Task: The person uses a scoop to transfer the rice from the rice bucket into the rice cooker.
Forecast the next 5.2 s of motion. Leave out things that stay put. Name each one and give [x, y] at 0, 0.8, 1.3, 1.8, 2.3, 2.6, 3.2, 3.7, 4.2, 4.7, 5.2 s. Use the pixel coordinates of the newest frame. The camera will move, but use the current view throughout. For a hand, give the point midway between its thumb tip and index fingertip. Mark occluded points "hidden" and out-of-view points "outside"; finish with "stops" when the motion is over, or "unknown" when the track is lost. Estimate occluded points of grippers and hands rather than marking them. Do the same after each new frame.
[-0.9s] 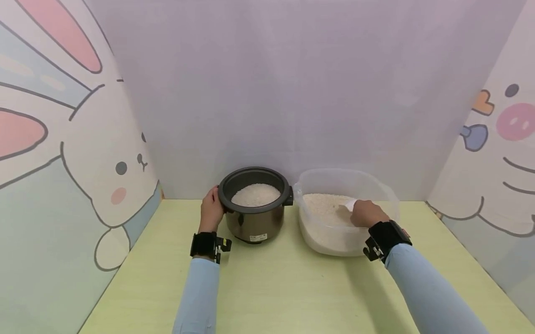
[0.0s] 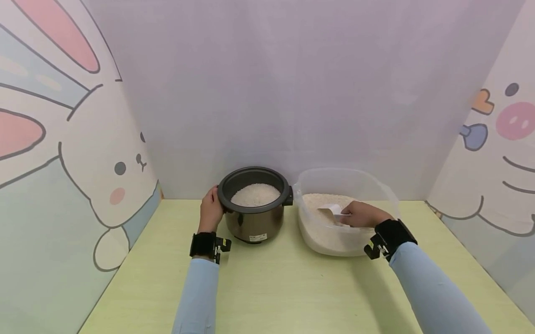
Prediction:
white plastic rice scoop: [332, 212] [327, 213] [325, 211] [326, 206] [327, 199] [330, 194] [324, 169] [299, 163] [287, 161] [279, 166] [270, 165]
right hand: [347, 220] [339, 218] [341, 214] [341, 209] [344, 203] [345, 199] [334, 174] [311, 175] [298, 175] [290, 184] [281, 184]

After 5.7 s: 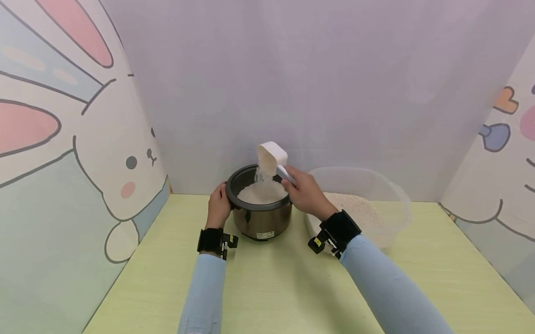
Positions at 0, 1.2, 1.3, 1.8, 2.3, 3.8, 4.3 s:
white plastic rice scoop: [274, 159] [271, 171] [277, 170] [325, 171] [347, 186] [345, 213] [338, 214]
right hand: [285, 174] [290, 186] [295, 185] [337, 188] [358, 204] [361, 218] [354, 221]

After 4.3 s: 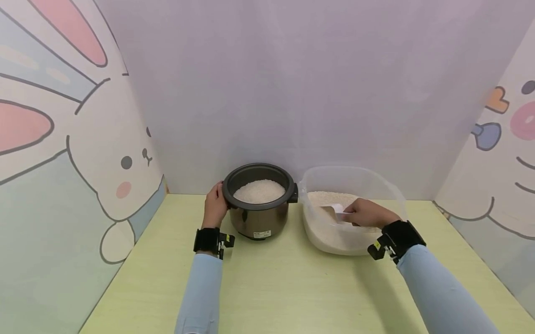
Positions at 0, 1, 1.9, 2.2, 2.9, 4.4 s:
white plastic rice scoop: [334, 212] [331, 209] [330, 199] [332, 195] [340, 186] [295, 161]
right hand: [350, 219] [345, 213] [348, 205] [349, 201] [354, 191] [305, 176]

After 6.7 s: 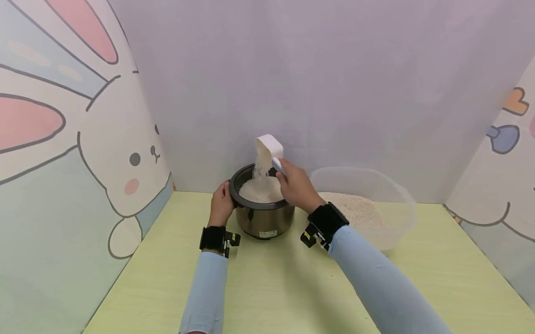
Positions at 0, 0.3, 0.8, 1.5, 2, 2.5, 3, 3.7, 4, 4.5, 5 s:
white plastic rice scoop: [271, 151] [272, 150] [275, 157] [302, 157] [340, 174] [346, 189] [347, 205] [339, 209] [336, 210] [334, 210] [331, 211]
right hand: [279, 167] [282, 167] [289, 173] [314, 174] [349, 190] [356, 208] [360, 217] [351, 219] [348, 221] [347, 221] [342, 221]

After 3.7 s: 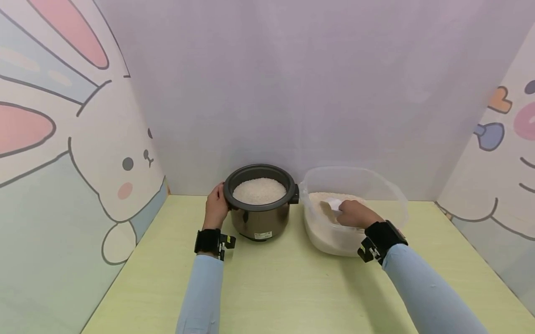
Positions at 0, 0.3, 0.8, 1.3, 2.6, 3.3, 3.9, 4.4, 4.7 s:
white plastic rice scoop: [332, 209] [329, 210] [328, 210] [325, 211] [328, 203] [331, 185] [336, 177] [329, 165] [315, 162]
right hand: [344, 218] [342, 220] [341, 220] [336, 220] [340, 203] [345, 192] [348, 183] [336, 173] [322, 173]

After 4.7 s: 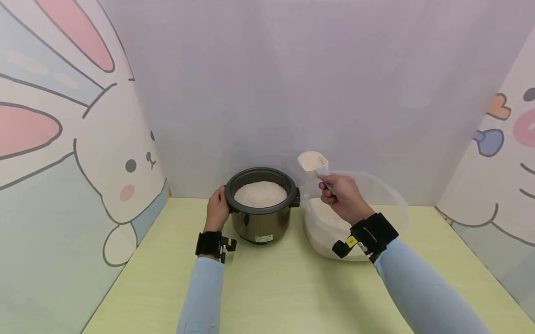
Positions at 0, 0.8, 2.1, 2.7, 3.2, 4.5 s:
white plastic rice scoop: [316, 165] [295, 165] [282, 162] [275, 162] stops
right hand: [323, 177] [302, 180] [290, 176] [283, 177] [284, 182] [289, 182]

